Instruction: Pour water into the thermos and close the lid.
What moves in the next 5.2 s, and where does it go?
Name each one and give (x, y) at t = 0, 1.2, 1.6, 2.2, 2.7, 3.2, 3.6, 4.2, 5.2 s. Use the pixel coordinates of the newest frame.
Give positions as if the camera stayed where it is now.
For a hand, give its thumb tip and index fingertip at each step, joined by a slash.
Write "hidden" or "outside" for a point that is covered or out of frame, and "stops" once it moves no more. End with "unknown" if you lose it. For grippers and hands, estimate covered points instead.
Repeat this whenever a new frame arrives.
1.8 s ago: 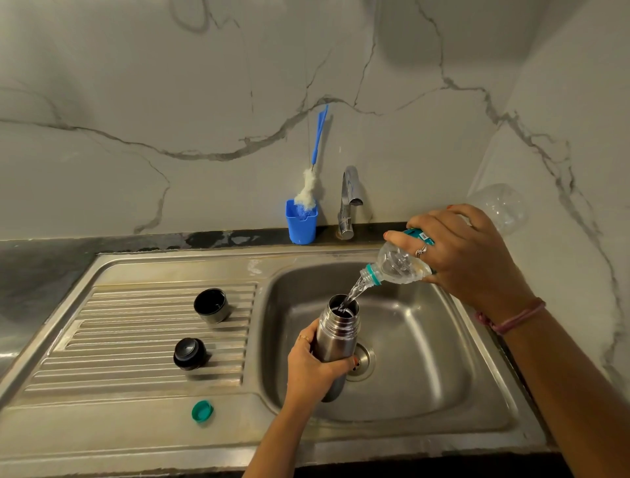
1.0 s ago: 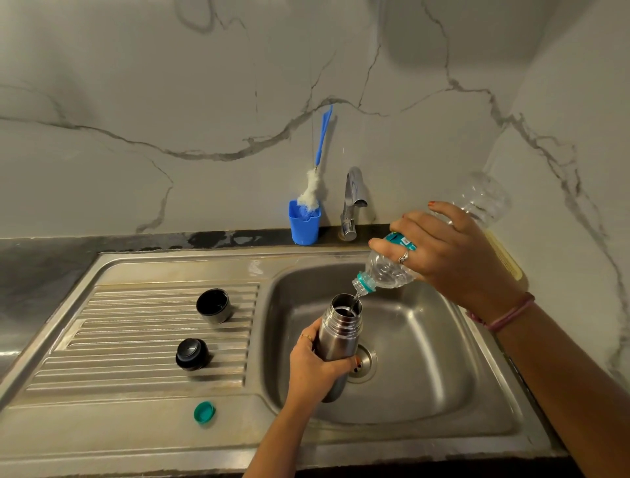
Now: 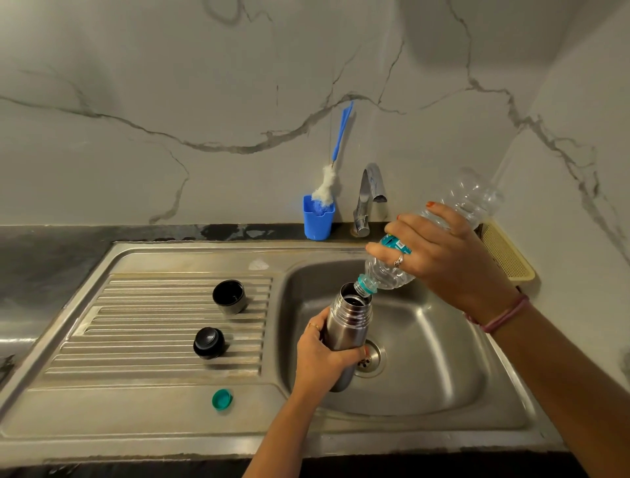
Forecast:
steel thermos body: (345, 337) (238, 284) (156, 273) (139, 290) (144, 292) stops
clear plastic water bottle with teal label: (430, 232) (342, 269) (302, 278) (290, 298) (293, 301) (288, 305) (286, 308) (281, 318) (257, 323)
teal bottle cap: (222, 399) (222, 399) (222, 399) (222, 399) (222, 399) (222, 399) (222, 399) (222, 399) (205, 277)
left hand: (368, 356)/(341, 310) (264, 295)/(243, 260) (188, 280)/(167, 248) (167, 294)/(143, 266) (169, 296)/(145, 270) (169, 300)/(141, 271) (164, 314)/(121, 283) (214, 397)/(206, 374) (210, 283)/(207, 276)
right hand: (411, 238)/(383, 238) (316, 265)/(332, 229) (278, 269)/(302, 238) (269, 291)/(293, 267) (272, 295)/(296, 271) (268, 300)/(292, 276) (266, 305)/(289, 279) (260, 321)/(284, 289) (229, 331)/(256, 289)

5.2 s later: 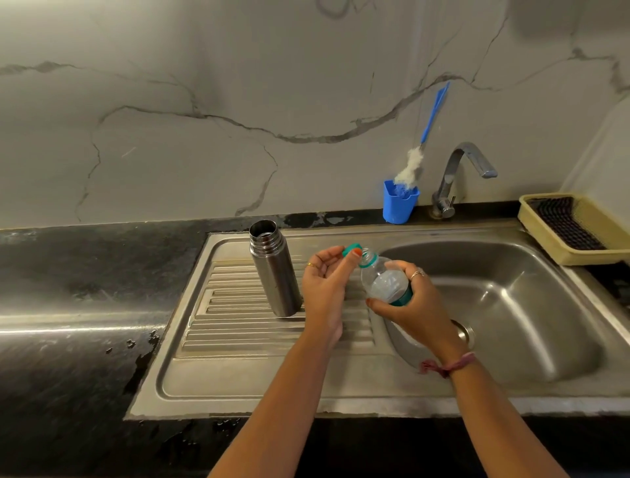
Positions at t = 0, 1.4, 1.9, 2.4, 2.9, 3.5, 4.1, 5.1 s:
clear plastic water bottle with teal label: (392, 293) (389, 285) (387, 258) (373, 221) (344, 214) stops
teal bottle cap: (351, 250) (363, 216) (369, 203) (372, 173) (342, 182) stops
left hand: (355, 256)/(345, 250) (356, 215)/(363, 210) (367, 202)/(368, 197) (317, 188)/(311, 171) (242, 183)/(239, 175) (237, 214)/(239, 208) (254, 259)/(244, 248) (300, 273)/(269, 257)
right hand: (367, 301)/(386, 263) (371, 257)/(360, 266) (377, 272)/(379, 247) (364, 228)/(380, 214) (338, 224)/(352, 209) (335, 232)/(352, 212) (355, 247)/(370, 227) (329, 332)/(334, 301)

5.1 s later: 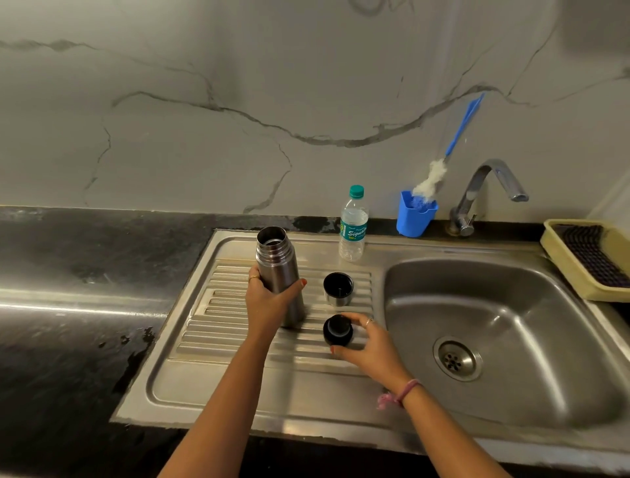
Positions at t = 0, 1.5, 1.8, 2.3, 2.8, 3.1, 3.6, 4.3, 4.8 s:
steel thermos body: (282, 279) (462, 305) (481, 308) (501, 312) (513, 319) (515, 318) (510, 317) stops
black thermos stopper: (338, 330) (543, 270) (584, 228) (561, 244) (568, 258) (574, 259) (557, 255) (559, 263) (562, 265)
left hand: (305, 285)/(274, 264) (486, 325)/(458, 283) (507, 328)/(474, 285) (529, 331)/(489, 281) (542, 335)/(501, 284) (543, 337)/(503, 287) (539, 332)/(499, 283) (536, 337)/(497, 286) (542, 337)/(499, 286)
right hand: (331, 350)/(339, 317) (547, 288)/(545, 246) (604, 244)/(582, 200) (575, 264)/(539, 216) (585, 288)/(534, 235) (572, 282)/(543, 249) (562, 286)/(538, 242) (580, 294)/(526, 232) (573, 292)/(537, 246)

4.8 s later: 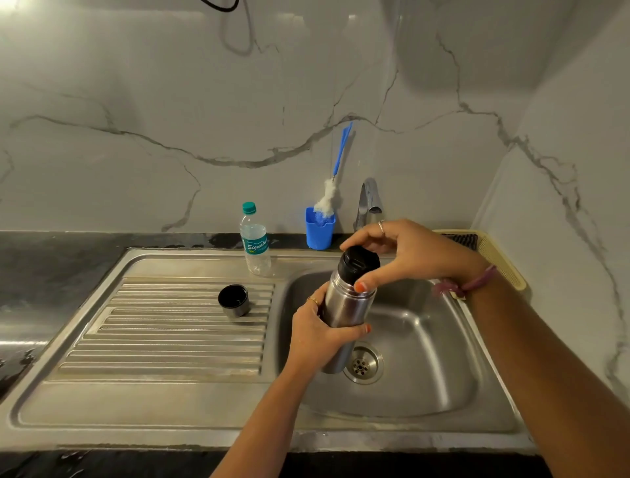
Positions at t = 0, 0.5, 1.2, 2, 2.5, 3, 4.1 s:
steel thermos body: (345, 317) (345, 320) (343, 320) (325, 310) (330, 313) (318, 306) (215, 309)
black thermos stopper: (358, 264) (358, 265) (360, 270) (337, 255) (336, 246) (328, 237) (221, 242)
left hand: (369, 330)/(343, 287) (367, 333)/(342, 290) (366, 337)/(346, 292) (350, 320)/(329, 285) (342, 327)/(339, 288) (339, 314)/(327, 280) (239, 313)/(222, 281)
right hand: (358, 286)/(341, 249) (338, 277)/(346, 251) (353, 310)/(326, 251) (302, 263)/(322, 244) (314, 268)/(292, 253) (302, 252)/(304, 232) (289, 293)/(291, 285)

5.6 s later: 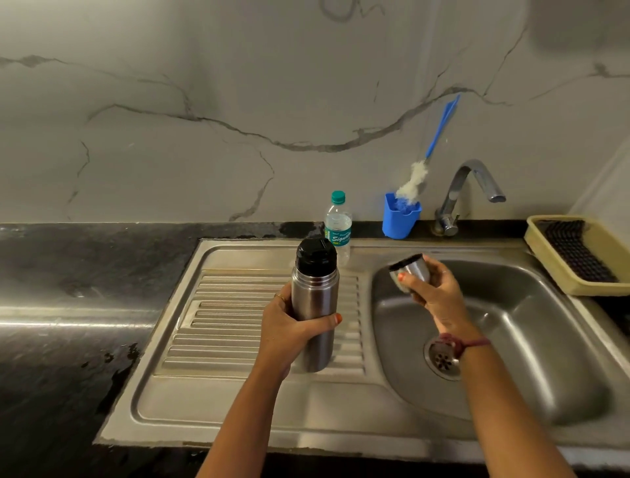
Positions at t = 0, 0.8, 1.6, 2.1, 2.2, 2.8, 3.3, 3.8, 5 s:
steel thermos body: (315, 317) (404, 316) (446, 305) (442, 311) (441, 311) (427, 310) (419, 310) (418, 314) (414, 314)
black thermos stopper: (316, 256) (411, 253) hidden hidden hidden hidden hidden hidden hidden
steel thermos cup lid with black lining: (409, 272) (522, 231) (532, 235) (544, 245) (533, 245) (508, 244) (496, 247) (499, 257) (486, 263)
left hand: (338, 326)/(318, 292) (432, 328)/(407, 288) (477, 313)/(452, 271) (474, 318)/(446, 271) (472, 318)/(445, 271) (457, 319)/(433, 271) (449, 320)/(426, 272) (448, 328)/(427, 280) (446, 327)/(424, 276)
right hand: (400, 277)/(417, 258) (482, 236)/(489, 205) (454, 256)/(469, 219) (501, 277)/(452, 198) (486, 268)/(451, 203) (463, 283)/(433, 213) (466, 285)/(422, 213) (462, 291)/(414, 225) (438, 268)/(425, 240)

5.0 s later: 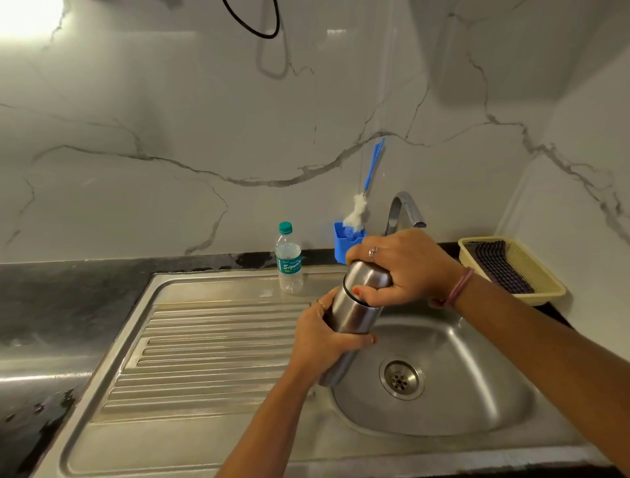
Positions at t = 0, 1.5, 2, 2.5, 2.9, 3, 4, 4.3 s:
steel thermos body: (345, 333) (349, 320) (350, 323) (352, 331) (350, 332) (349, 333) (293, 321) (256, 308)
steel thermos cup lid with black lining: (367, 279) (364, 266) (364, 269) (366, 274) (367, 279) (364, 281) (291, 254) (257, 246)
left hand: (373, 342)/(353, 296) (379, 325)/(351, 284) (379, 327)/(351, 287) (382, 335)/(356, 293) (377, 341)/(354, 296) (378, 339)/(350, 295) (318, 320)/(295, 286) (272, 308)/(260, 273)
right hand: (353, 287)/(347, 263) (346, 258)/(375, 244) (348, 276)/(351, 245) (369, 290)/(350, 245) (361, 302)/(360, 257) (359, 304)/(369, 262) (282, 350)/(292, 296) (234, 324)/(257, 282)

